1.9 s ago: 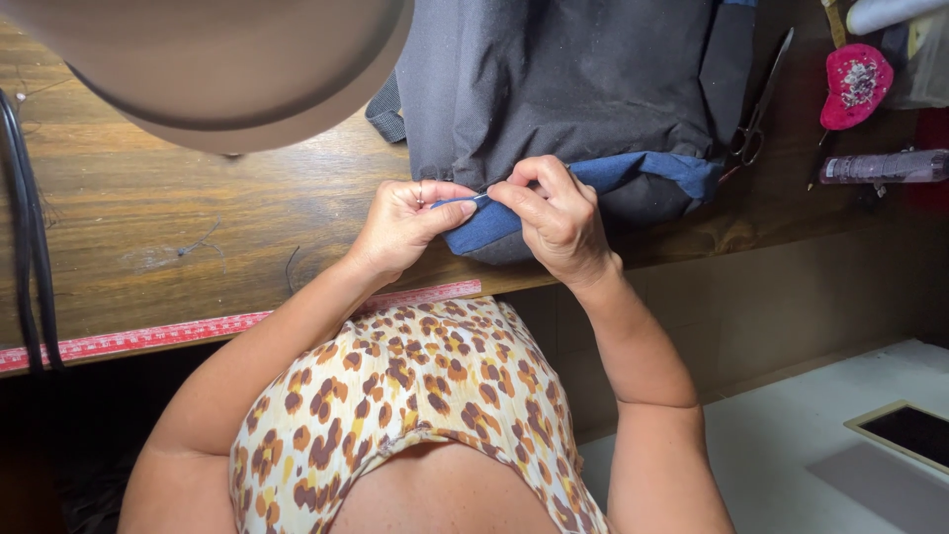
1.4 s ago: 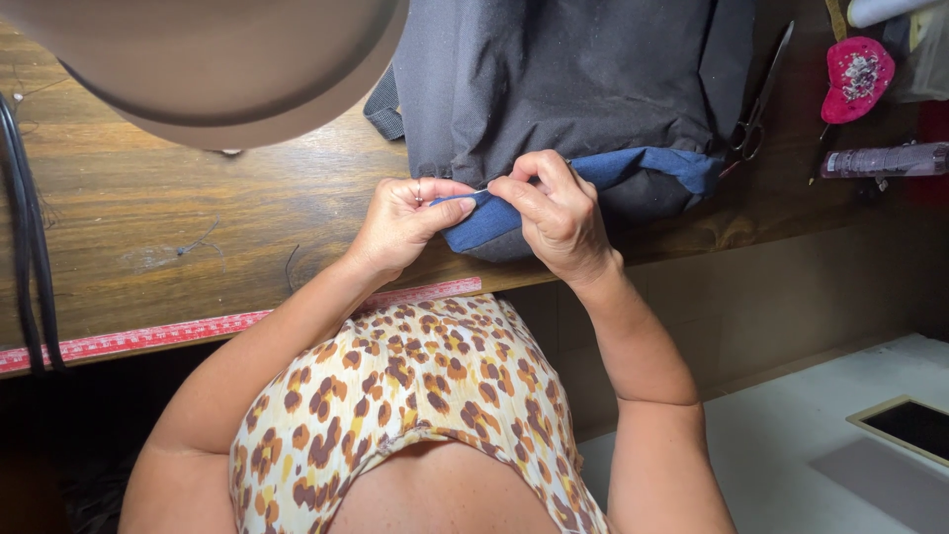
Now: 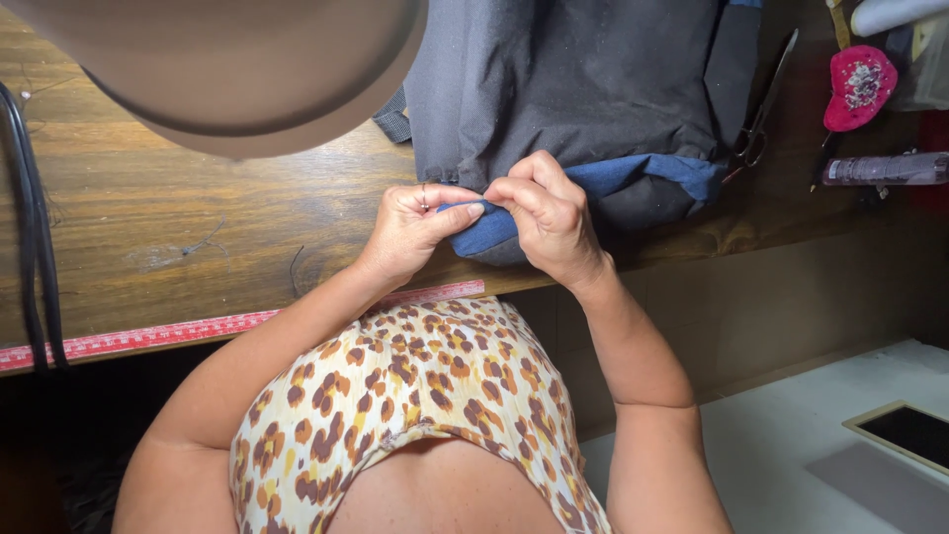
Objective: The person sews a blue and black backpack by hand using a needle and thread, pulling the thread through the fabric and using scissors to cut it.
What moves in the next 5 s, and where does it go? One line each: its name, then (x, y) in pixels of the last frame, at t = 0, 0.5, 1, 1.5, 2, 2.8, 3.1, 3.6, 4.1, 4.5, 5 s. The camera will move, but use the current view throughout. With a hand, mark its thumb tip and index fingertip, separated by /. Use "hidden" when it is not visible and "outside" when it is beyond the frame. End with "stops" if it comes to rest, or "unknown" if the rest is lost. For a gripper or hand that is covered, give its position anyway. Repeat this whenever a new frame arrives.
blue and black backpack: (581, 108) (582, 108) (581, 107) (583, 108) (590, 100) (610, 87) (580, 75) (604, 99) (620, 96) (614, 87) (612, 94)
sewing needle with thread: (483, 199) (482, 197) (484, 196) (505, 198) (500, 201) hidden hidden hidden hidden hidden hidden
left hand: (474, 210)/(476, 196) (475, 211)/(476, 196) (473, 208)/(475, 193) (473, 214)/(475, 199) (480, 210)/(486, 196) (473, 219)/(482, 197) (465, 200)/(469, 190) (467, 166)/(445, 203) (503, 177)/(461, 206) (491, 207)/(460, 226) (472, 212)/(463, 185)
right hand: (494, 187)/(488, 194) (500, 185)/(489, 194) (491, 186)/(493, 190) (515, 191)/(514, 196) (509, 193)/(509, 200) (481, 195)/(482, 199) (353, 303)/(343, 298) (150, 520)/(142, 505) (252, 459)/(213, 431) (706, 253)/(726, 263) (602, 178)/(602, 188)

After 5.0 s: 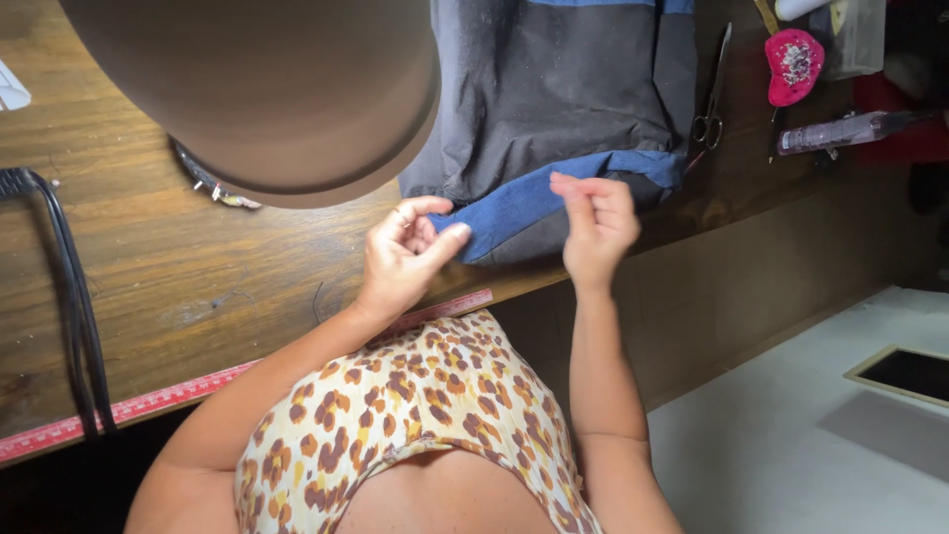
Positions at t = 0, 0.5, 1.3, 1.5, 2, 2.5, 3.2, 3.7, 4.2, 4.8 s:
left hand: (455, 231)/(444, 208) (458, 179)/(451, 229) (458, 181)/(447, 252) (453, 179)/(446, 254) (454, 179)/(446, 255) (455, 179)/(444, 253) (459, 179)/(448, 251) (461, 181)/(448, 244) (472, 207)/(454, 236) (476, 208)/(456, 235)
right hand: (568, 183)/(570, 192) (486, 202)/(491, 204) (504, 208)/(503, 210) (501, 211)/(501, 213) (502, 206)/(499, 211) (502, 208)/(499, 213) (490, 204)/(493, 206) stops

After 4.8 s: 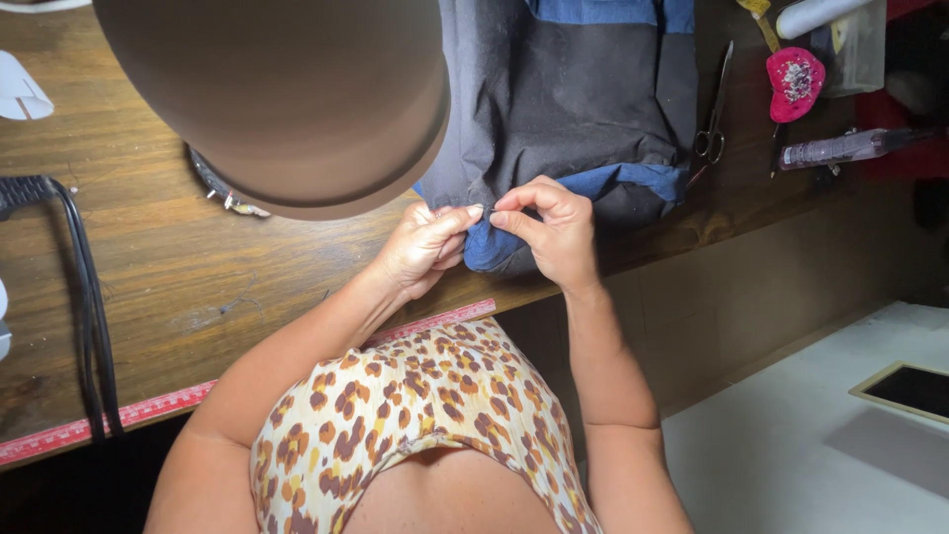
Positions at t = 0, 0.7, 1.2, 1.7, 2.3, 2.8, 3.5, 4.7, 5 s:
blue and black backpack: (568, 116) (583, 100) (583, 117) (591, 124) (587, 119) (585, 112) (579, 107) (572, 112) (571, 113)
sewing needle with thread: (488, 211) (490, 194) hidden hidden hidden hidden (490, 183) (476, 171) (468, 176)
left hand: (479, 211)/(459, 237) (488, 207)/(476, 227) (476, 200)/(460, 224) (481, 195)/(448, 221) (491, 226)/(468, 204) (480, 211)/(472, 202) (468, 210)/(462, 202) (449, 205)/(431, 195) (444, 205)/(432, 194)
right hand: (489, 213)/(499, 204) (495, 196)/(495, 195) (419, 202)/(432, 198) (35, 421)/(22, 410) (467, 273)/(415, 287) outside/(944, 197) (517, 170)/(504, 179) (508, 155)/(481, 169) (500, 157)/(476, 171)

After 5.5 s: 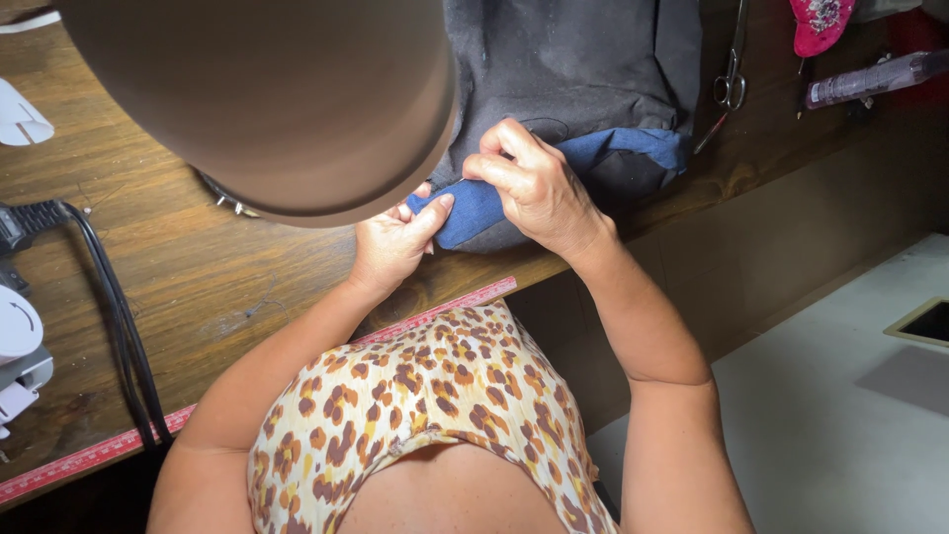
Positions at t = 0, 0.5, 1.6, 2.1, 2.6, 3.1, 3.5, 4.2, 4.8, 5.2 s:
left hand: (440, 202)/(431, 194) (440, 204)/(431, 194) (441, 202)/(435, 193) (437, 203)/(439, 197) (444, 201)/(445, 218) (447, 201)/(443, 224) (447, 197)/(443, 223) (449, 200)/(437, 223) (446, 200)/(446, 214) (448, 191)/(453, 204)
right hand: (482, 157)/(463, 170) (480, 156)/(461, 172) (467, 172)/(463, 178) (467, 180)/(468, 184) (467, 183)/(468, 183) (473, 179)/(476, 187) (458, 189)/(465, 186) (460, 182)/(464, 186) (356, 265)/(352, 262) (222, 470)/(192, 471)

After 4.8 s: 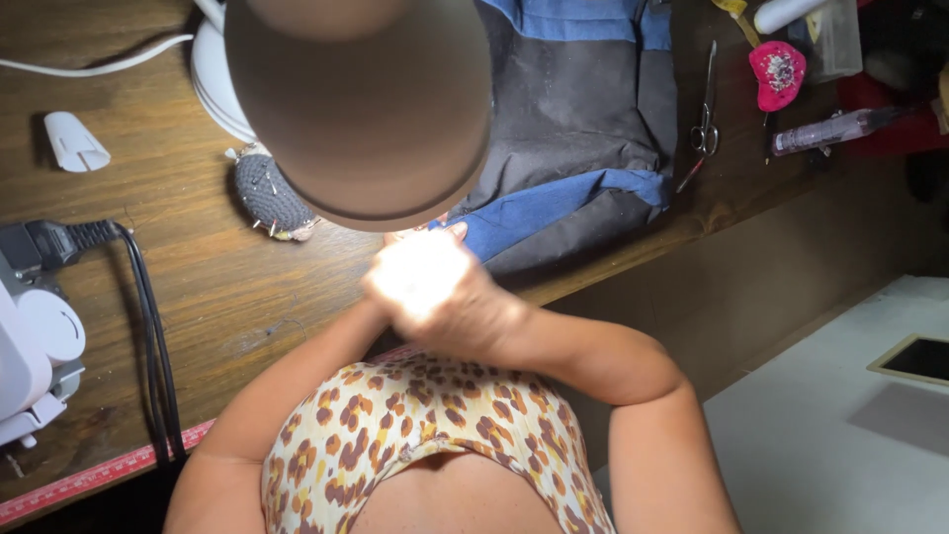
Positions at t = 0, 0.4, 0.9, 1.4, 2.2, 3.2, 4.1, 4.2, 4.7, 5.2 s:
left hand: (453, 229)/(453, 242) (455, 221)/(459, 233) (460, 218)/(439, 248) (469, 224)/(463, 242) (467, 222)/(473, 228) (466, 223)/(474, 217) (467, 223)/(473, 215) (465, 222)/(472, 215) (465, 229)/(469, 222) (467, 228)/(474, 229)
right hand: (381, 276)/(375, 275) (243, 473)/(213, 474) (315, 441)/(284, 443) (508, 245)/(513, 252) (494, 230)/(492, 232) (492, 219)/(490, 225) (482, 214)/(487, 219) (476, 213)/(481, 212) (448, 216)/(455, 220) (269, 373)/(269, 359)

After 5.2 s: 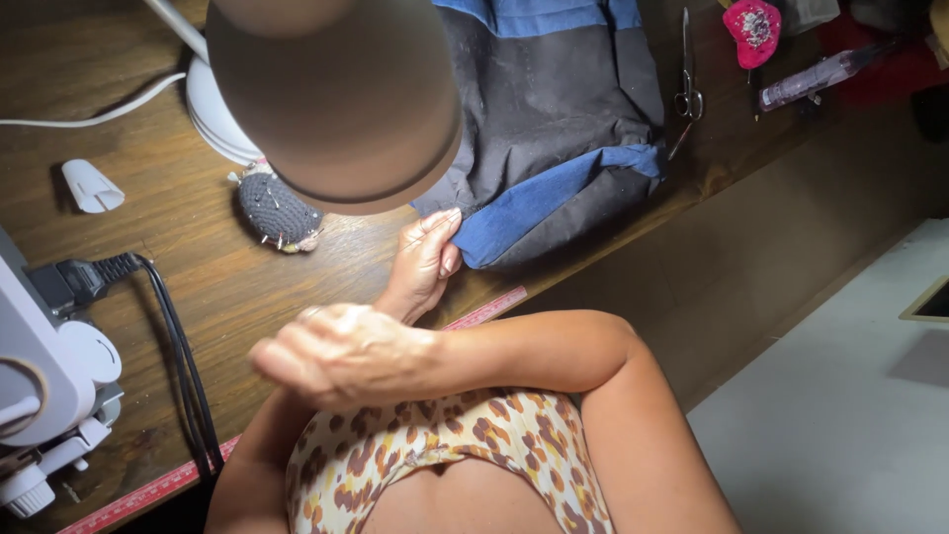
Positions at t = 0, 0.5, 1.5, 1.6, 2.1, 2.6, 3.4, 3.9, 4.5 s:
blue and black backpack: (549, 119) (558, 115) (560, 110) (563, 109) stops
sewing needle with thread: hidden hidden hidden (507, 192) (457, 214) hidden hidden hidden hidden
left hand: (460, 217)/(466, 216) (470, 207)/(460, 231) (462, 237)/(457, 224) (459, 240)/(454, 224) (455, 235)/(457, 223) (455, 229)/(456, 226) (450, 233)/(449, 241) (447, 231)/(453, 231) (450, 228)/(450, 242)
right hand: (280, 368)/(278, 356) outside/(156, 528) (653, 100)/(651, 119) (531, 151)/(521, 178) (476, 193)/(467, 208) (467, 191)/(458, 203) (458, 198)/(461, 206) (453, 199)/(457, 204) (460, 205)/(463, 207)

